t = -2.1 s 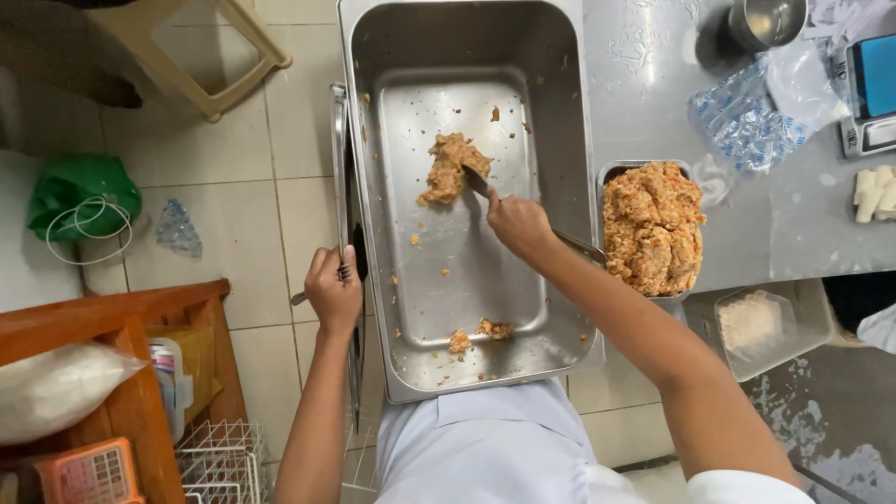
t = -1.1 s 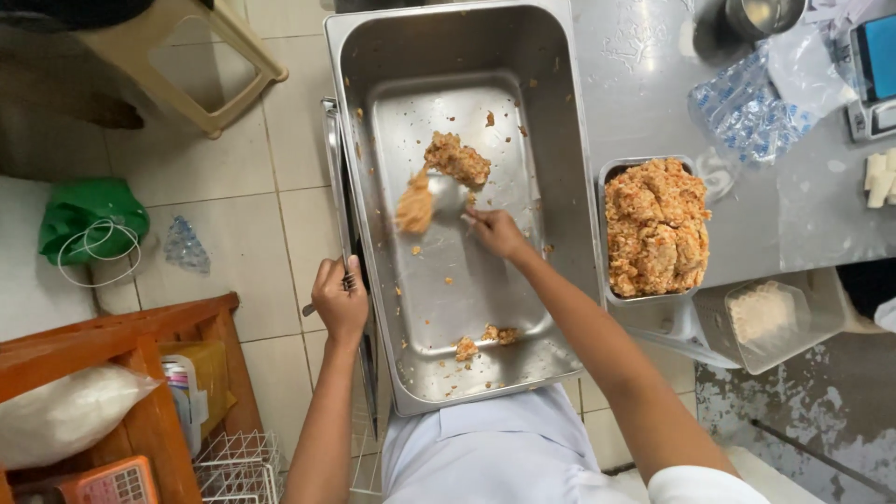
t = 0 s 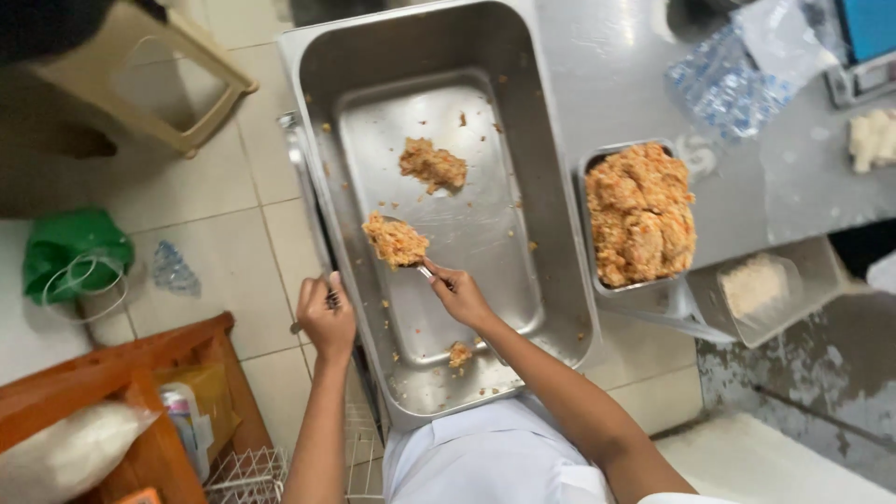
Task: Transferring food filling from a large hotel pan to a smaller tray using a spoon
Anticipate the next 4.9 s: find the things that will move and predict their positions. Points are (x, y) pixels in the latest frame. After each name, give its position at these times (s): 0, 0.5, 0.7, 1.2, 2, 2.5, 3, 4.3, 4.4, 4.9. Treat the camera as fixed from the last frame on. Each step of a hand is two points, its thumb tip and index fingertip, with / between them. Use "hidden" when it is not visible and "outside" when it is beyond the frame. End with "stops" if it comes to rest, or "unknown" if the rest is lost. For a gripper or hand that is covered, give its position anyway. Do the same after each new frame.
large metal serving spoon: (431, 276) (550, 280) (550, 292) (487, 252) (480, 265) (480, 265) (474, 252) (690, 247) (681, 253) (578, 196)
steel hotel pan lid: (322, 266) (315, 251) (314, 252) (322, 263) (321, 259) (321, 262) (324, 262) (313, 245) stops
metal fork: (315, 312) (322, 290) (322, 292) (318, 308) (315, 313) (315, 311) (317, 310) (317, 287) (317, 287) (315, 299)
orange food filling: (396, 239) (521, 238) (523, 254) (452, 224) (430, 208) (436, 212) (441, 209) (431, 157) stops
right hand: (432, 281)/(421, 269) (550, 289)/(539, 266) (547, 301)/(535, 278) (488, 256)/(478, 239) (447, 226)/(445, 200) (446, 237)/(451, 201) (482, 266)/(484, 262) (689, 285)/(688, 257) (682, 289)/(678, 262) (589, 237)/(581, 203)

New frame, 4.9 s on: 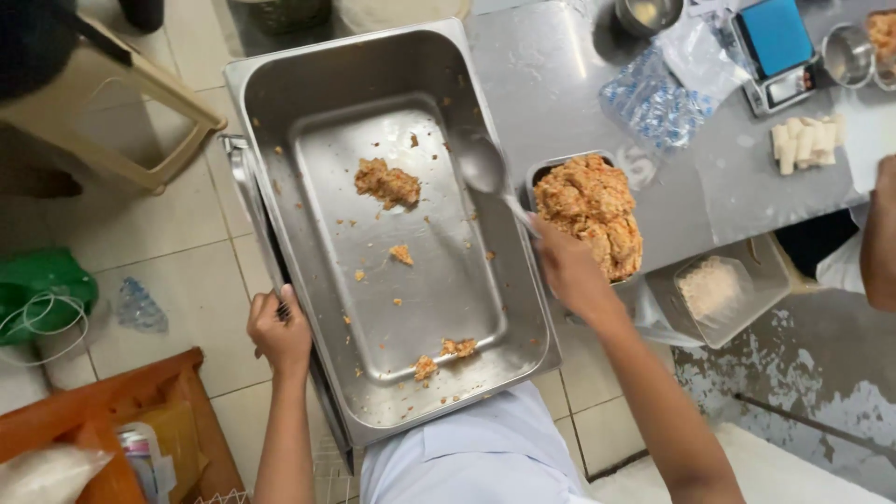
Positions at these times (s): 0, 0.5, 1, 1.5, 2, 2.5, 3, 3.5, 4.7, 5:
large metal serving spoon: (519, 211) (410, 225) (360, 260) (494, 289) (607, 300) (579, 287) (586, 301) (593, 295) (456, 156) (454, 178)
orange food filling: (388, 183) (368, 190) (317, 209) (440, 238) (583, 245) (444, 358) stops
right hand: (538, 251)/(527, 219) (427, 242)/(418, 224) (375, 270)/(366, 258) (510, 312)/(498, 291) (610, 319)/(608, 294) (583, 301)/(571, 292) (589, 311)/(579, 323) (598, 313)/(589, 302) (461, 177)/(458, 157) (459, 190)/(456, 175)

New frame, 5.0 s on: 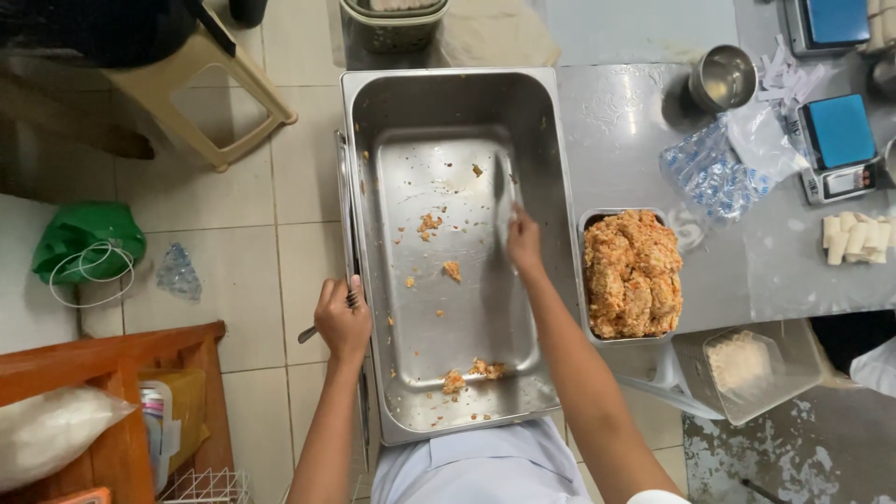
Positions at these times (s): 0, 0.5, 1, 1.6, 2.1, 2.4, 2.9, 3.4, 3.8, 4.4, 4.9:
large metal serving spoon: (512, 204) (524, 230) (525, 224) (449, 274) (463, 274) (492, 264) (491, 258) (454, 221) (500, 158) (450, 136) (423, 129)
right hand: (513, 218)/(512, 203) (521, 252)/(517, 240) (527, 248)/(521, 230) (482, 296)/(460, 281) (493, 283)/(477, 276) (521, 293)/(504, 277) (517, 283)/(500, 266) (480, 234)/(464, 230) (518, 170)/(511, 168) (465, 143)/(467, 151) (439, 131)/(451, 131)

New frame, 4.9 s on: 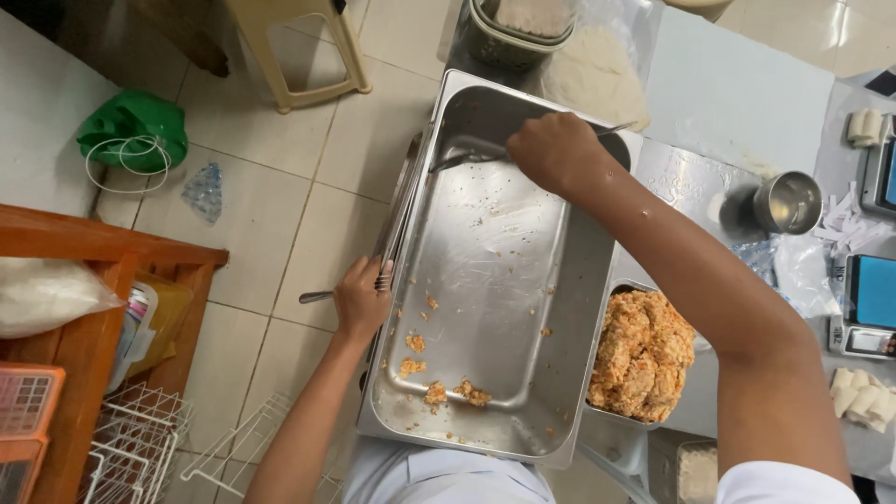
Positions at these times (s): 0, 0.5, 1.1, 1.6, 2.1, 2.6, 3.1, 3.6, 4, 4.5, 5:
large metal serving spoon: (511, 153) (507, 159) (527, 120) (505, 193) (476, 358) (485, 371) (468, 373) (496, 394) (501, 398) (501, 413) (579, 402)
steel hotel pan lid: (393, 252) (389, 253) (390, 254) (390, 257) (389, 261) (391, 265) (388, 261) (321, 236) (411, 233) (503, 210) (466, 257)
metal fork: (343, 291) (343, 292) (341, 293) (342, 295) (344, 291) (341, 294) (339, 292) (277, 218) (382, 194) (478, 250) (336, 263)
orange food filling: (454, 395) (454, 395) (454, 395) (454, 395) (454, 395) (454, 395) (437, 392) (423, 385) stops
left hand: (389, 264)/(384, 263) (389, 265)/(384, 263) (390, 266)/(383, 263) (389, 266)/(385, 265) (389, 263)/(385, 262) (387, 261)/(375, 279) (386, 258)/(375, 274) (309, 195)/(300, 201) (461, 207)/(473, 223) (533, 291)/(531, 296) (442, 261)/(417, 245)
right hand: (526, 160)/(537, 164) (526, 167)/(535, 179) (542, 119)/(544, 126) (525, 200)/(527, 202) (493, 360)/(488, 358) (500, 377)/(498, 378) (484, 385)/(481, 384) (517, 404)/(503, 394) (519, 413)/(507, 399) (522, 428)/(510, 424) (577, 394)/(573, 385)

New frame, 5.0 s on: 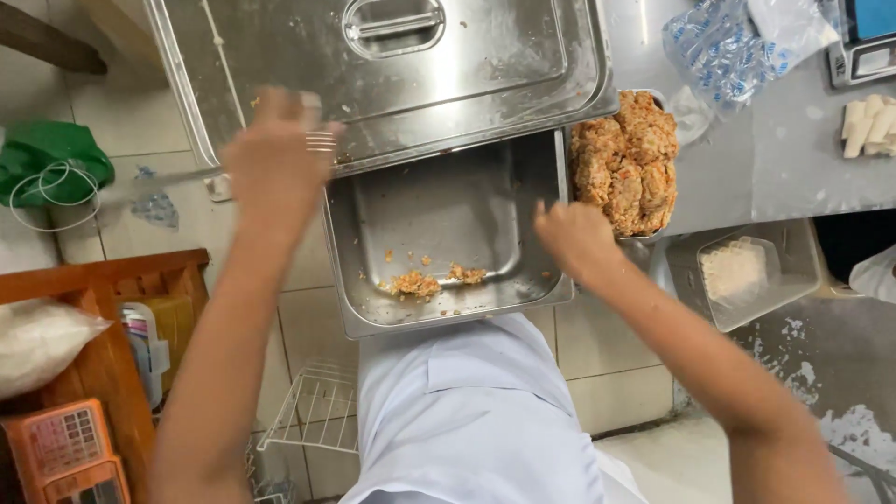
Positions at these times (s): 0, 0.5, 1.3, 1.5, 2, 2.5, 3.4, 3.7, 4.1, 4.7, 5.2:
large metal serving spoon: (560, 231) (548, 239) (550, 248) (535, 239) (495, 270) (467, 279) (471, 251) (463, 279) (453, 283) (510, 268) (670, 221)
metal fork: (224, 171) (246, 301) (300, 282) (300, 281) (304, 282) (304, 279) (305, 281) (305, 281) (306, 280) (322, 266) (321, 264)
orange food filling: (416, 284) (416, 284) (416, 284) (416, 284) (407, 282) (393, 282) (385, 286) (377, 287) (365, 294) (429, 246) (631, 169)
left hand: (341, 127)/(310, 121) (302, 239)/(284, 250) (341, 244)/(330, 233) (342, 244)/(331, 232) (340, 243)/(331, 233) (340, 244)/(332, 234) (342, 243)/(329, 233) (341, 244)/(330, 235) (341, 244)/(329, 235) (339, 248)/(331, 243) (333, 247)/(332, 244)
right hand: (555, 225)/(550, 218) (553, 240)/(555, 257) (541, 250)/(545, 268) (531, 247)/(535, 263) (503, 270)/(514, 270) (478, 282)/(474, 283) (496, 253)/(484, 257) (474, 287)/(467, 287) (467, 293)/(459, 287) (535, 283)/(528, 273) (667, 248)/(672, 235)

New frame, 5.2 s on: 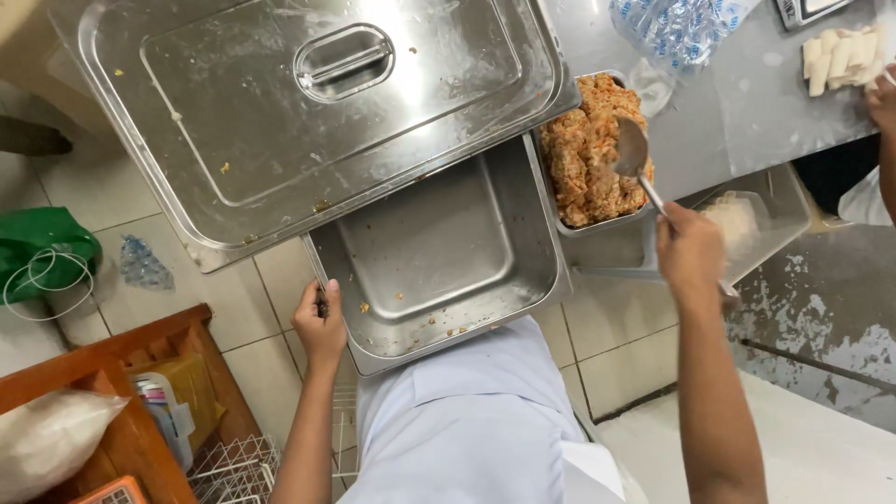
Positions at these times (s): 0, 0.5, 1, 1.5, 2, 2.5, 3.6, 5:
large metal serving spoon: (654, 196) (660, 193) (648, 205) (611, 240) (452, 283) (454, 255) (490, 265) (448, 297)
left hand: (331, 285)/(329, 282) (332, 287)/(329, 283) (334, 284)/(332, 302) (334, 283)/(333, 297) (339, 281)/(337, 280) (337, 281)/(335, 279) (333, 280)/(334, 280) (326, 279)/(328, 292)
right hand: (656, 222)/(658, 209) (663, 221)/(668, 216) (667, 234)/(658, 212) (632, 261)/(626, 254) (464, 279)/(459, 284) (473, 254)/(465, 261) (513, 267)/(509, 270) (458, 291)/(451, 290)

